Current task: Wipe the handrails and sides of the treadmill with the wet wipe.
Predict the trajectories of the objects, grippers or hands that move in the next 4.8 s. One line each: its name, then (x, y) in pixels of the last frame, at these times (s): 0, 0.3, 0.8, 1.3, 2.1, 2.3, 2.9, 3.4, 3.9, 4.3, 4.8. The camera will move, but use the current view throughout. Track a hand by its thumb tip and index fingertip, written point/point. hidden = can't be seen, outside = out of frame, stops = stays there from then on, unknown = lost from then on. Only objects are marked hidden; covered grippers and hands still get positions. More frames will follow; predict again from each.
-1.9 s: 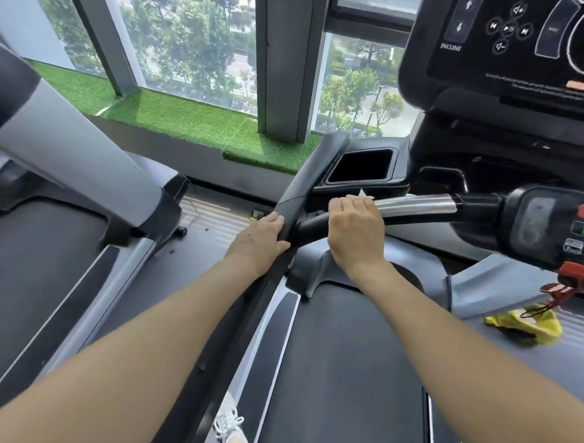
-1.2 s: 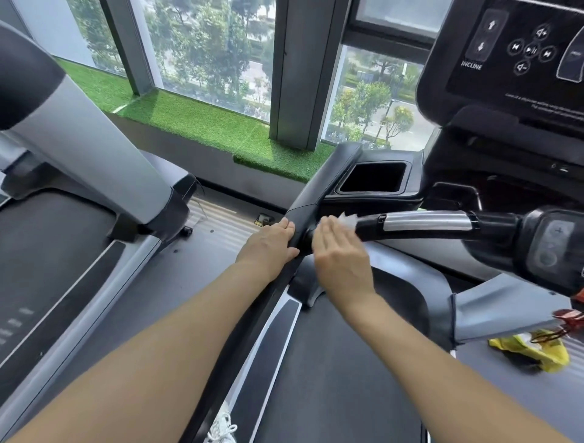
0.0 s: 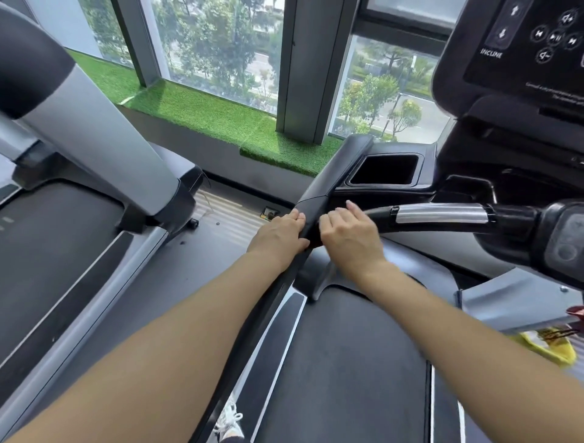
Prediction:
white wet wipe: hidden hidden hidden hidden (481, 215) (483, 205) (483, 229) (473, 278) (495, 213) (499, 206) (470, 223)
left hand: (307, 236)/(303, 206) (307, 234)/(303, 206) (307, 235)/(303, 206) (304, 238)/(300, 210) (411, 226)/(418, 201) (406, 218)/(405, 214) stops
right hand: (338, 222)/(335, 229) (352, 212)/(347, 221) (345, 218)/(339, 225) (361, 219)/(354, 224) (539, 223)/(524, 222) (522, 222)/(517, 224) (506, 231)/(518, 231) (512, 283)/(483, 257) (516, 224)/(501, 222) (502, 244)/(504, 236) (500, 219)/(493, 229)

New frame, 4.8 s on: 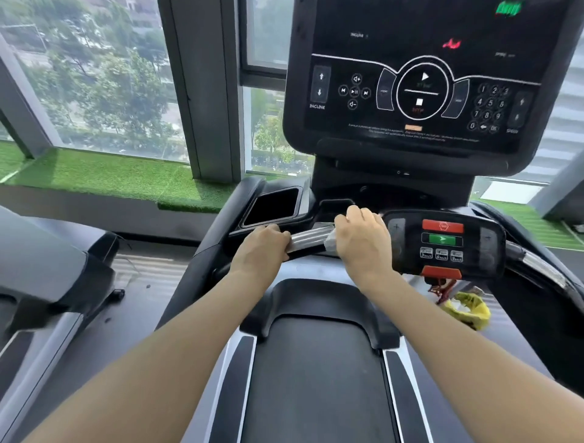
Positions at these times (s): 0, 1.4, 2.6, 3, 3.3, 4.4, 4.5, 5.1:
white wet wipe: (330, 242) (224, 256) (336, 234) (294, 244) (287, 252) (224, 292) (222, 290) (222, 285)
left hand: (283, 247)/(282, 243) (192, 282)/(191, 280) (231, 272)/(238, 243) (202, 288)/(195, 257) stops
right hand: (350, 233)/(347, 242) (217, 267)/(214, 280) (311, 241)/(310, 241) (283, 238)/(270, 247) (280, 243)/(262, 243) (227, 295)/(209, 291) (225, 298)/(212, 288) (236, 275)/(229, 261)

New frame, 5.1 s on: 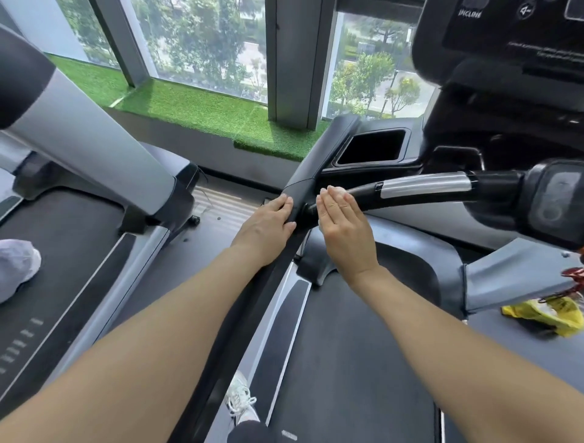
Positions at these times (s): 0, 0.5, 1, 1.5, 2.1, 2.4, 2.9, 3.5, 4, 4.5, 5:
white wet wipe: (314, 220) (314, 217) (345, 249) (430, 235) (419, 199) (357, 193) (317, 211) (337, 171) (328, 192) (320, 210) (292, 246)
left hand: (292, 218)/(288, 191) (293, 218)/(288, 192) (339, 215)/(339, 212) (412, 222)/(410, 209) (331, 212)/(335, 195) (298, 218)/(299, 201) (291, 229)/(287, 200) stops
right hand: (330, 213)/(323, 197) (306, 239)/(299, 229) (363, 235)/(362, 232) (441, 225)/(451, 222) (431, 202)/(423, 189) (366, 196)/(356, 187) (319, 217)/(311, 214) (341, 166)/(336, 168) (320, 195)/(311, 191) (311, 230)/(299, 225) (296, 236)/(291, 238)

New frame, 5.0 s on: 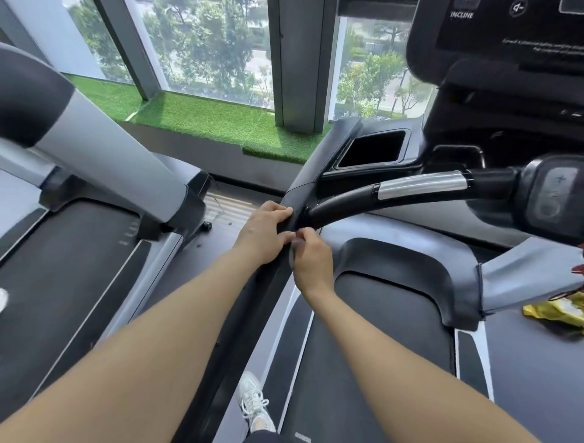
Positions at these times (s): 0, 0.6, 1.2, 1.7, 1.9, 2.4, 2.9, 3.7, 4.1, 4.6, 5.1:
white wet wipe: (295, 248) (298, 237) (301, 225) (307, 244) (301, 235) (301, 209) (307, 225) (282, 202) (283, 202) (280, 201) (290, 213)
left hand: (294, 230)/(289, 205) (293, 231)/(288, 205) (293, 231)/(290, 205) (292, 230)/(290, 205) (294, 230)/(290, 205) (291, 231)/(288, 206) (292, 231)/(290, 207) (263, 255)/(263, 247) (266, 260)/(262, 252) stops
right hand: (298, 238)/(293, 240) (315, 189)/(309, 186) (305, 225)/(301, 223) (305, 240)/(304, 242) (303, 223)/(307, 244) (311, 208)/(301, 205) (314, 235)/(297, 235) (277, 207)/(273, 207) (273, 214)/(269, 215) (287, 200)/(281, 203) (308, 226)/(293, 217)

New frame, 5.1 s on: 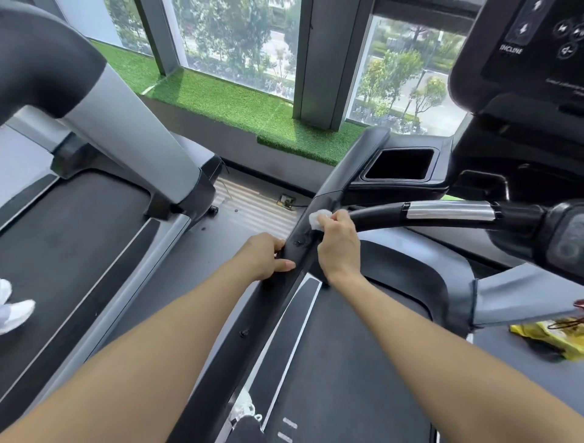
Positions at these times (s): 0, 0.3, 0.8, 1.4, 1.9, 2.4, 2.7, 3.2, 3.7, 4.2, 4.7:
white wet wipe: (318, 219) (318, 222) (308, 206) (311, 203) (312, 196) (309, 200) (295, 220) (287, 236) (262, 274) (262, 283) (278, 254)
left hand: (293, 263)/(288, 253) (291, 263)/(286, 252) (292, 264)/(284, 244) (294, 263)/(286, 246) (293, 265)/(286, 246) (292, 264)/(287, 253) (293, 265)/(282, 254) (293, 264)/(284, 250) (264, 326)/(231, 298) (248, 365)/(227, 358) (246, 361)/(228, 354)
right hand: (335, 234)/(320, 224) (327, 241)/(314, 227) (320, 203)/(314, 203) (321, 202)/(314, 205) (323, 195)/(316, 198) (320, 199)/(315, 202) (298, 216)/(297, 220) (293, 229)/(292, 229) (273, 263)/(265, 269) (274, 303)/(270, 310) (293, 254)/(287, 254)

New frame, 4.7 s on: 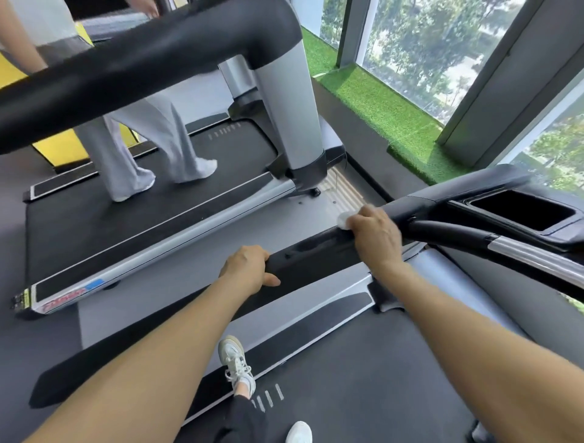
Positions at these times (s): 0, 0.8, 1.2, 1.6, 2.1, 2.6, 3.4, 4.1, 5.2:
white wet wipe: (346, 220) (309, 236) (342, 223) (381, 205) (354, 215) (303, 239) (352, 216) (314, 249) (317, 229)
left hand: (279, 278)/(270, 268) (275, 275)/(263, 267) (274, 275)/(261, 265) (275, 276)/(262, 265) (276, 276)/(263, 265) (276, 275)/(263, 266) (275, 276)/(262, 268) (291, 235)/(278, 223) (325, 233)/(330, 241)
right hand: (358, 226)/(353, 225) (329, 245)/(313, 235) (359, 234)/(345, 228) (398, 215)/(384, 209) (374, 224)/(358, 216) (322, 247)/(303, 238) (374, 224)/(360, 222) (341, 232)/(324, 231) (338, 235)/(330, 235)

